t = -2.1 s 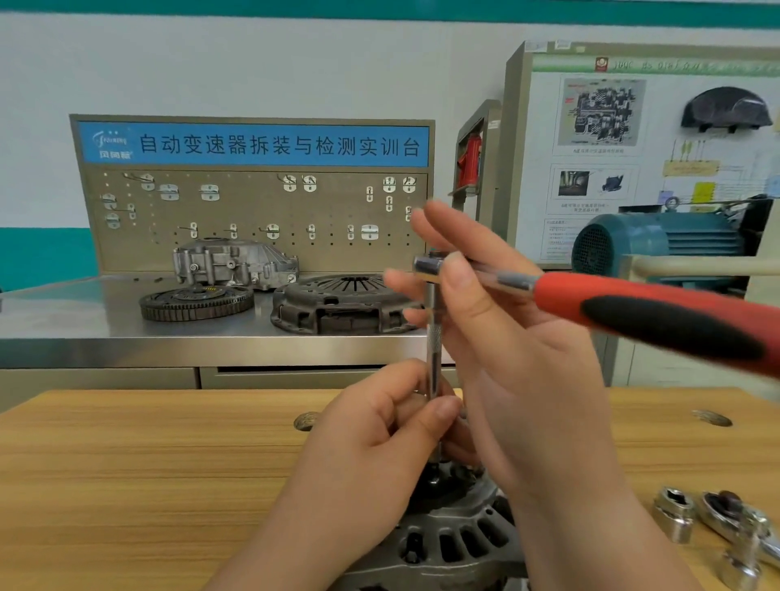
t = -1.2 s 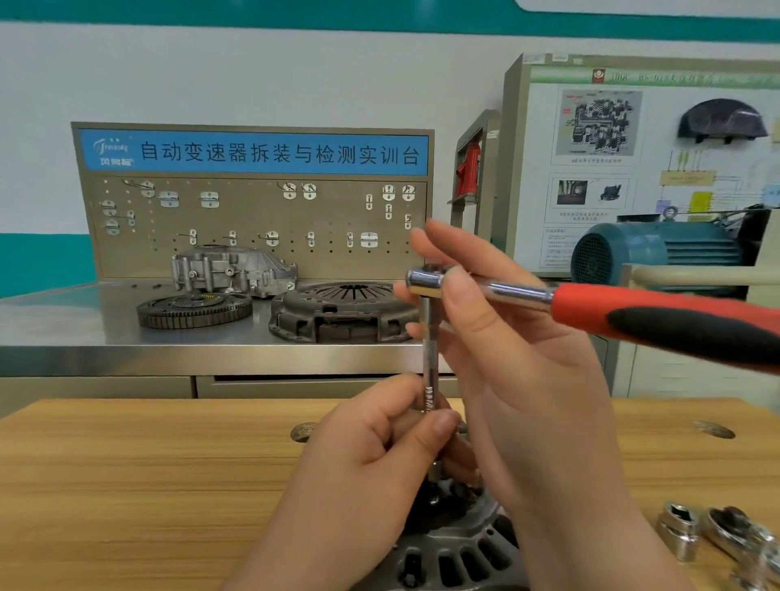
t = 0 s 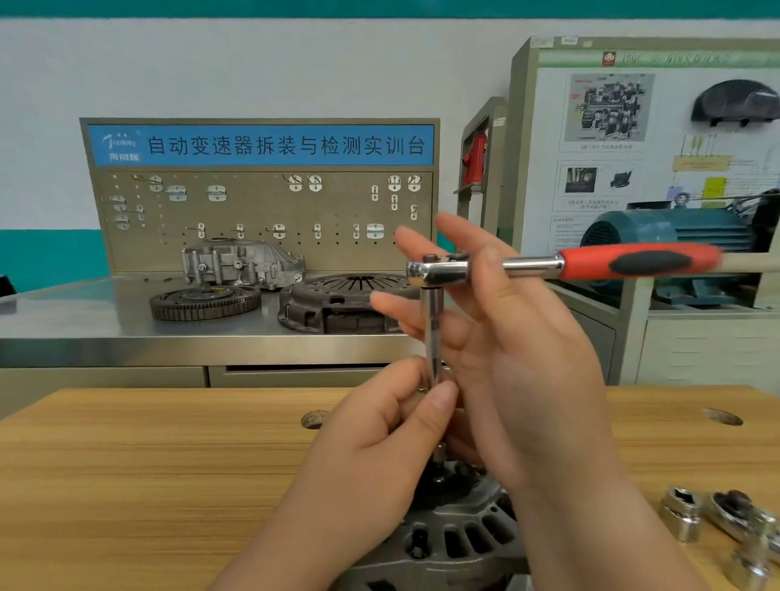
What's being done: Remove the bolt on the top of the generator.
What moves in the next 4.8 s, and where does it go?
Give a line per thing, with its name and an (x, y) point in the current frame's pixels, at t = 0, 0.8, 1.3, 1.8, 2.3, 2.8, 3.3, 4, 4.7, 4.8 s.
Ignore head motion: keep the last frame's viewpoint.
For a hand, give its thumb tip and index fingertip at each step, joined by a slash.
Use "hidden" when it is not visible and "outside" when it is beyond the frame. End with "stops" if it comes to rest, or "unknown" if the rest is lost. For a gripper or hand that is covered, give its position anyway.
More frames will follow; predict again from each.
red-handled ratchet wrench with extension and socket: (524, 267) (525, 278) (518, 280) (519, 281) (507, 281) (499, 286) (509, 286) (521, 263) (510, 278) (528, 268)
left hand: (464, 392)/(467, 395) (449, 397)/(465, 410) (452, 396)/(458, 419) (452, 390)/(473, 398) (454, 395)/(478, 392) (459, 402)/(476, 404) (459, 407)/(472, 402) (456, 394)/(485, 390) (468, 387)/(460, 404) (473, 390)/(458, 395)
right hand: (471, 239)/(429, 226) (455, 266)/(419, 231) (446, 269)/(425, 227) (446, 264)/(427, 220) (438, 264)/(429, 211) (433, 271)/(413, 212) (431, 266)/(417, 203) (489, 248)/(424, 230) (444, 264)/(426, 211) (475, 242)/(434, 212)

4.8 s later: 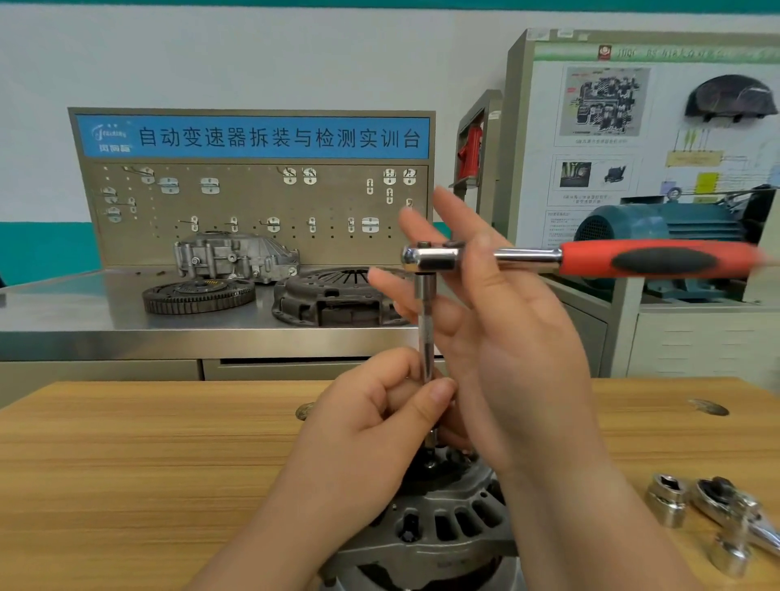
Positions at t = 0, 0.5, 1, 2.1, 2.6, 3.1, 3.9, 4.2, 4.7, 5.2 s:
red-handled ratchet wrench with extension and socket: (518, 257) (510, 252) (507, 252) (499, 280) (507, 270) (514, 263) (506, 272) (518, 255) stops
left hand: (463, 378)/(450, 384) (450, 380)/(472, 375) (446, 375)/(470, 371) (448, 389)/(461, 400) (450, 383)/(459, 377) (451, 379)/(460, 380) (446, 384)/(468, 377) (452, 379)/(479, 368) (449, 384)/(477, 353) (457, 401)/(467, 382)
right hand: (465, 231)/(425, 201) (475, 239)/(411, 218) (475, 237)/(411, 223) (423, 269)/(378, 234) (428, 243)/(410, 198) (439, 244)/(416, 203) (429, 260)/(415, 209) (473, 237)/(417, 227) (473, 243)/(410, 225) (482, 233)/(406, 220)

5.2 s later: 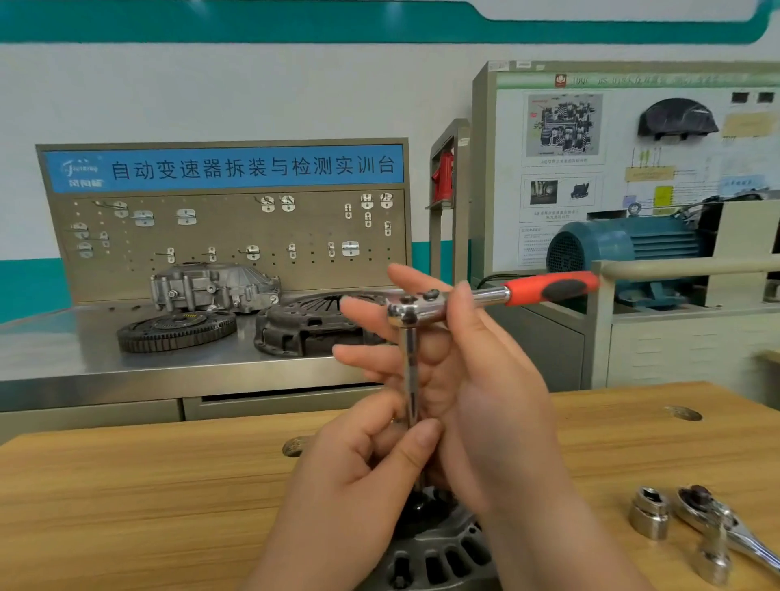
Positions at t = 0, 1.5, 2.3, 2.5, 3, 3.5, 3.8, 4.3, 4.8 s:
red-handled ratchet wrench with extension and socket: (487, 297) (482, 304) (489, 307) (483, 303) (485, 302) (480, 311) (486, 298) (485, 299) (478, 296)
left hand: (439, 443)/(449, 419) (434, 422)/(455, 407) (436, 425)/(452, 415) (433, 424)/(454, 407) (425, 428)/(449, 419) (429, 424)/(451, 405) (432, 425)/(455, 415) (434, 423)/(454, 400) (428, 424)/(453, 396)
right hand: (451, 285)/(381, 269) (421, 292)/(392, 262) (427, 288)/(384, 258) (418, 298)/(390, 261) (414, 289)/(392, 255) (397, 301)/(378, 250) (448, 283)/(384, 272) (442, 291)/(385, 263) (437, 286)/(378, 267)

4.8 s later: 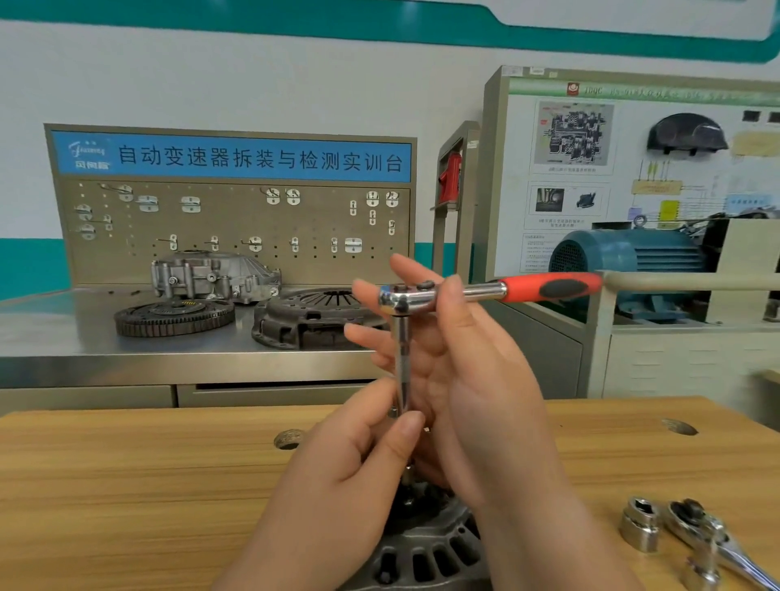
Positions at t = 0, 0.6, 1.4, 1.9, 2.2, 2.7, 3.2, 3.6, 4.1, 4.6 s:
red-handled ratchet wrench with extension and socket: (481, 291) (485, 307) (487, 293) (487, 297) (476, 313) (458, 318) (470, 313) (485, 305) (482, 299) (478, 305)
left hand: (423, 418)/(450, 392) (418, 419)/(449, 412) (430, 413)/(447, 405) (423, 419)/(447, 392) (436, 406)/(440, 426) (415, 419)/(442, 412) (427, 400)/(439, 416) (415, 416)/(441, 423) (425, 417)/(438, 406) (418, 415)/(434, 415)
right hand: (441, 277)/(381, 256) (413, 287)/(395, 234) (448, 275)/(386, 250) (447, 286)/(385, 250) (393, 301)/(395, 246) (393, 301)/(379, 241) (403, 298)/(391, 245) (401, 291)/(394, 248) (411, 283)/(391, 240) (401, 285)/(391, 242)

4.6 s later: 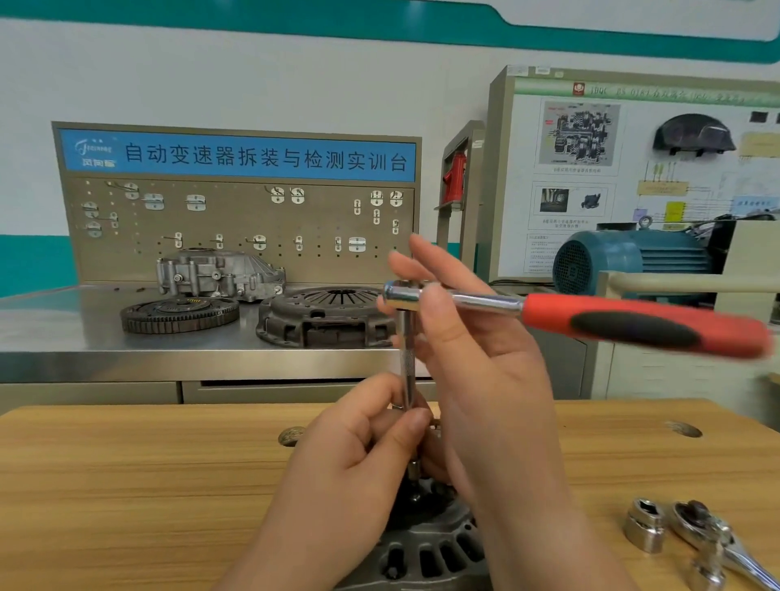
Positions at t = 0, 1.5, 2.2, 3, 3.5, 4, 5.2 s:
red-handled ratchet wrench with extension and socket: (487, 303) (486, 291) (484, 306) (332, 243) (343, 249) (349, 256) (385, 277)
small steel bolt: hidden hidden hidden (425, 471) (446, 454) (469, 435) (548, 576)
left hand: (426, 412)/(442, 412) (430, 416)/(453, 379) (433, 416)/(441, 414) (337, 363)/(369, 381) (356, 369)/(383, 386) (360, 372)/(390, 388) (380, 385)/(415, 408)
right hand: (412, 283)/(401, 240) (434, 286)/(380, 261) (410, 306)/(394, 262) (397, 452)/(417, 459) (385, 480)/(408, 493) (460, 417)/(469, 426) (543, 558)/(554, 566)

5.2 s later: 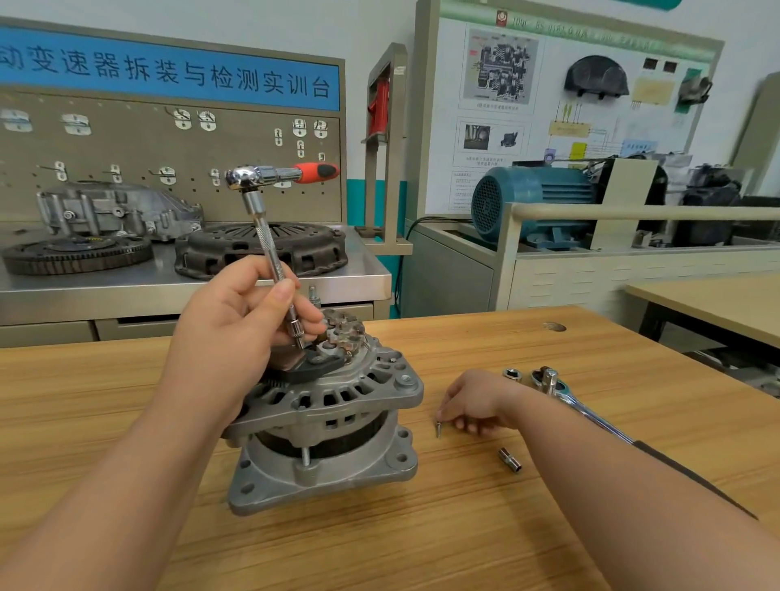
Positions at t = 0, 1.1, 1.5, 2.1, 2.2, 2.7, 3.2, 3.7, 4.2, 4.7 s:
red-handled ratchet wrench with extension and socket: (280, 175) (436, 167) (458, 190) (466, 192) (466, 192) (451, 190) (402, 201) (366, 195) (364, 188) (368, 185)
gray metal generator (alternator): (323, 408) (323, 408) (326, 407) (324, 404) (326, 400) (326, 392) (311, 388) (308, 394) stops
left hand: (287, 276)/(310, 282) (236, 263)/(259, 271) (264, 310)/(299, 320) (248, 344)/(277, 356) (252, 355)/(279, 360) (278, 386)/(302, 373) (263, 325)/(283, 336) (292, 293)/(305, 286) (320, 304)/(333, 306) (316, 302)/(331, 307)
right hand: (436, 417)/(443, 420) (440, 137)/(434, 126) (466, 164)/(459, 162) (469, 164)/(463, 166) (469, 164)/(463, 166) (462, 166)/(453, 168) (381, 166)/(371, 165) (325, 165)/(314, 170) (309, 160)/(286, 171) (380, 228)/(362, 225)

